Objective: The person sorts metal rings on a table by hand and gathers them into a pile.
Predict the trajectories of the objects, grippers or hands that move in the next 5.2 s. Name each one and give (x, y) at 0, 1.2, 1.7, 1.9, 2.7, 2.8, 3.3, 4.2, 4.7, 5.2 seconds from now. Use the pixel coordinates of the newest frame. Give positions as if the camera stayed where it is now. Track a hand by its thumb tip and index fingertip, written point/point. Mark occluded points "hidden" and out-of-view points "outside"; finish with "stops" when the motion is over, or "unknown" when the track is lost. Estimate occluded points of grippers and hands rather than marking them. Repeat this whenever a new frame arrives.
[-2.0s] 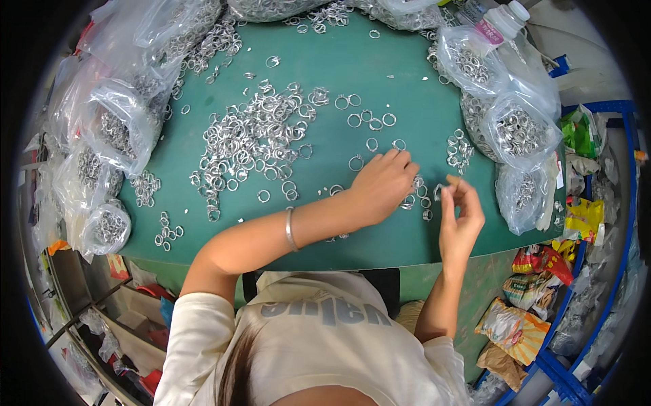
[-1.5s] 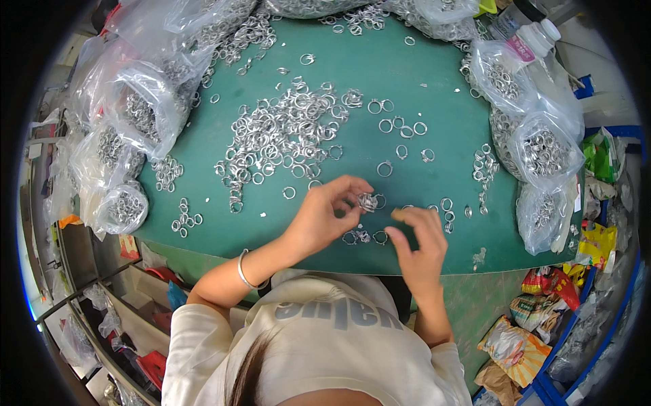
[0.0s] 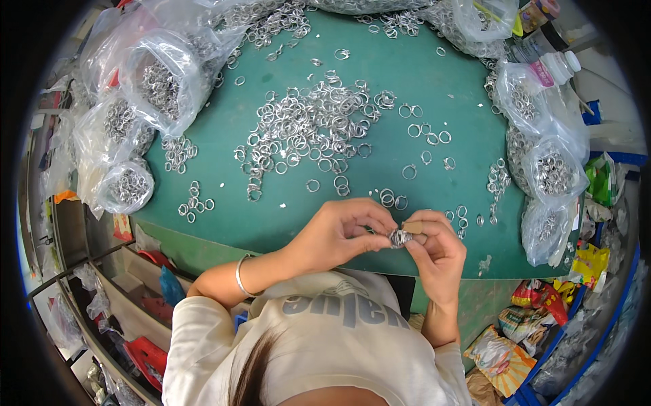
tangled cluster of silver rings: (400, 239) (401, 245) (406, 244) (404, 252) (397, 240) (400, 242) (397, 239) (406, 246) (519, 272) (542, 260)
left hand: (385, 244)/(392, 230) (383, 251)/(394, 238) (377, 255)/(395, 243) (375, 252)/(395, 245) (383, 239)/(393, 227) (383, 235)/(394, 227) (379, 232)/(396, 222) (386, 236)/(402, 232) (445, 234)/(463, 240) (507, 231)/(516, 234)
right hand: (404, 241)/(406, 226) (400, 248)/(408, 230) (403, 255)/(408, 232) (404, 254)/(408, 238) (398, 252)/(418, 237) (396, 251)/(417, 237) (396, 245)/(415, 237) (399, 251)/(412, 235) (508, 272)/(521, 265) (535, 250)/(547, 247)

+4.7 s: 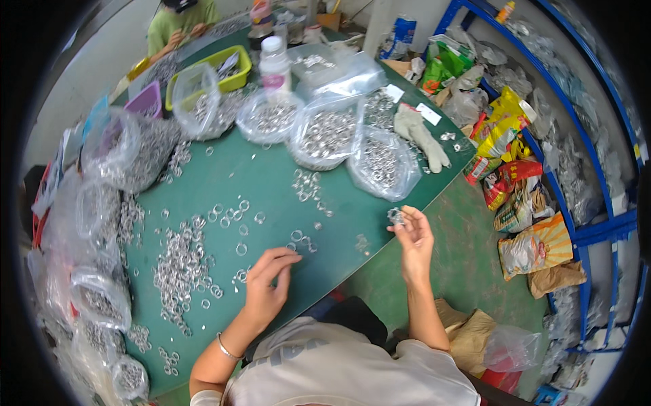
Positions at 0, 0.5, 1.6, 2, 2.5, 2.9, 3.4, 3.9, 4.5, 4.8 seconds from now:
tangled cluster of silver rings: (397, 217) (428, 178) (351, 195) (280, 193) (250, 157) (230, 47) (224, 51) (225, 47) hidden hidden
left hand: (289, 264)/(300, 256) (365, 201)/(374, 195) (337, 207)/(336, 200) (273, 208)/(269, 199) (233, 222)/(222, 204) (224, 237)/(217, 226) (225, 245)/(220, 233) (218, 251)/(213, 239) (218, 253)/(214, 240) (218, 245)/(216, 233)
right hand: (392, 226)/(400, 209) (418, 179)/(424, 166) (351, 194)/(353, 179) (293, 188)/(286, 180) (244, 140)/(241, 142) (226, 37)/(224, 41) (226, 45)/(221, 47) (224, 45)/(223, 45) (216, 36)/(219, 38) (203, 25)/(204, 27)

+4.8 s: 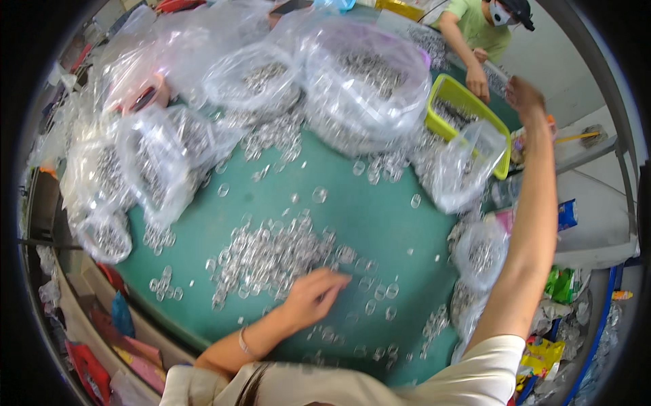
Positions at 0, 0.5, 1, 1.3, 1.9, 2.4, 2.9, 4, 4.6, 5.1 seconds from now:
left hand: (331, 283)/(343, 277) (328, 256)/(339, 237) (330, 260)/(336, 244) (319, 286)/(330, 267) (320, 364)/(331, 355) (328, 354)/(340, 345) (296, 333)/(297, 319) (265, 245)/(271, 230) (295, 281)/(304, 268) (273, 273)/(283, 261)
right hand: (506, 74)/(502, 74) (372, 292)/(374, 278) (357, 261)/(359, 250) (356, 313)/(356, 308) (361, 339)/(355, 329) (355, 343)/(354, 335) (345, 325)/(345, 316) (355, 282)/(361, 271) (344, 282)/(345, 270) (343, 307)/(342, 301)

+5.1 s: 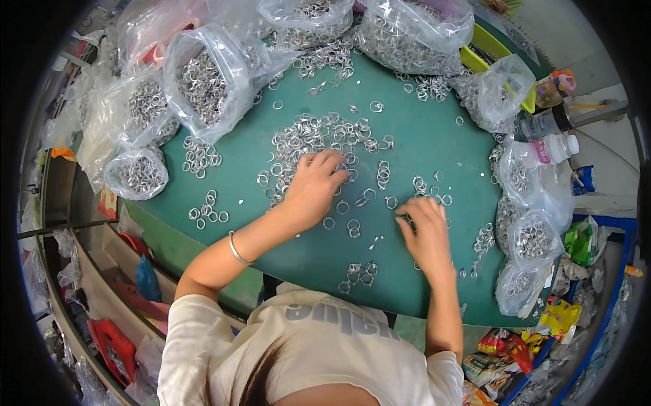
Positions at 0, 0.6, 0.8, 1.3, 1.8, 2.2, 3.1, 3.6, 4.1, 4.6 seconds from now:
small bunch of ornate silver rings: (357, 276) (357, 276) (357, 276) (357, 276) (363, 274) (370, 270) (313, 261) (269, 223) (277, 226) (284, 247)
left hand: (334, 185)/(346, 171) (370, 202)/(383, 191) (405, 206)/(417, 196) (368, 253)/(376, 248) (350, 299)/(363, 264) (356, 277)/(370, 258) (318, 236)/(324, 247) (274, 223)/(269, 216) (290, 231)/(278, 213) (297, 243)/(289, 224)
right hand: (403, 220)/(404, 212) (439, 226)/(442, 215) (449, 226)/(455, 211) (391, 273)/(391, 256) (363, 291)/(377, 257) (376, 280)/(380, 265) (321, 264)/(316, 250) (331, 208)/(319, 195) (325, 226)/(320, 209) (307, 209)/(302, 198)

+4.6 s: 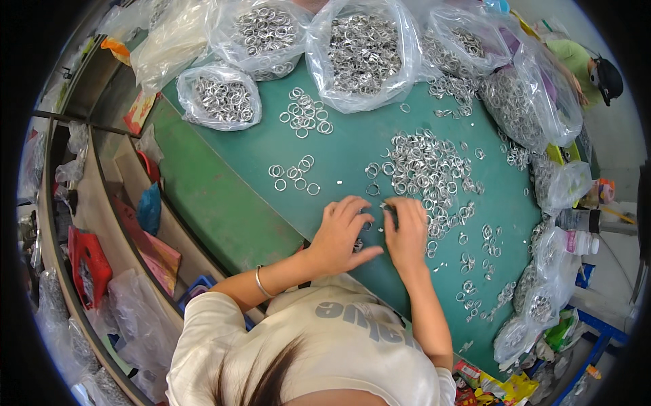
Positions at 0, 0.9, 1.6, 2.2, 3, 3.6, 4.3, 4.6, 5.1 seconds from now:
left hand: (368, 241)/(373, 222) (376, 251)/(378, 242) (385, 183)/(396, 165) (395, 181)/(403, 174) (402, 151)/(407, 134) (389, 158)/(391, 150) (393, 232)/(402, 217) (427, 205)/(429, 197) (385, 235)/(407, 234)
right hand: (391, 214)/(393, 203) (402, 182)/(402, 163) (422, 177)/(423, 159) (429, 164)/(431, 151) (401, 228)/(404, 203) (445, 220)/(454, 200) (454, 227)/(460, 217) (456, 194)/(461, 191) (434, 238)/(438, 234)

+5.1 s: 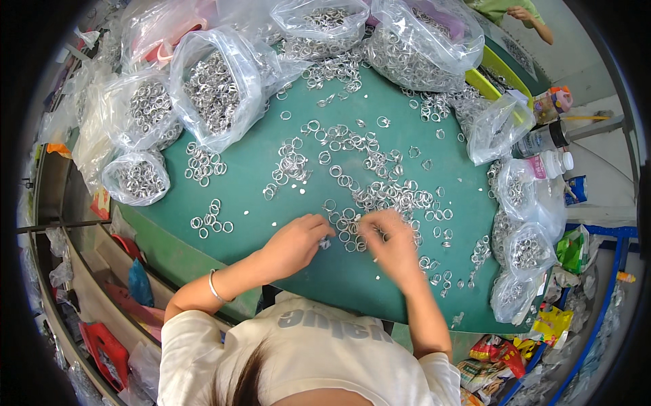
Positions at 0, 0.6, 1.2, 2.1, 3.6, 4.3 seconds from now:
small clear plastic bag of rings: (495, 127) (495, 127) (499, 117) (502, 111) stops
left hand: (314, 243)/(333, 235) (396, 183)/(407, 171) (408, 158)/(409, 156) (387, 184)/(396, 179) (304, 172)/(307, 147) (348, 134)/(362, 124)
right hand: (364, 229)/(366, 223) (360, 241)/(367, 225) (495, 139)/(498, 137) (474, 164)/(486, 154) (376, 193)/(373, 181) (399, 194)/(398, 189)

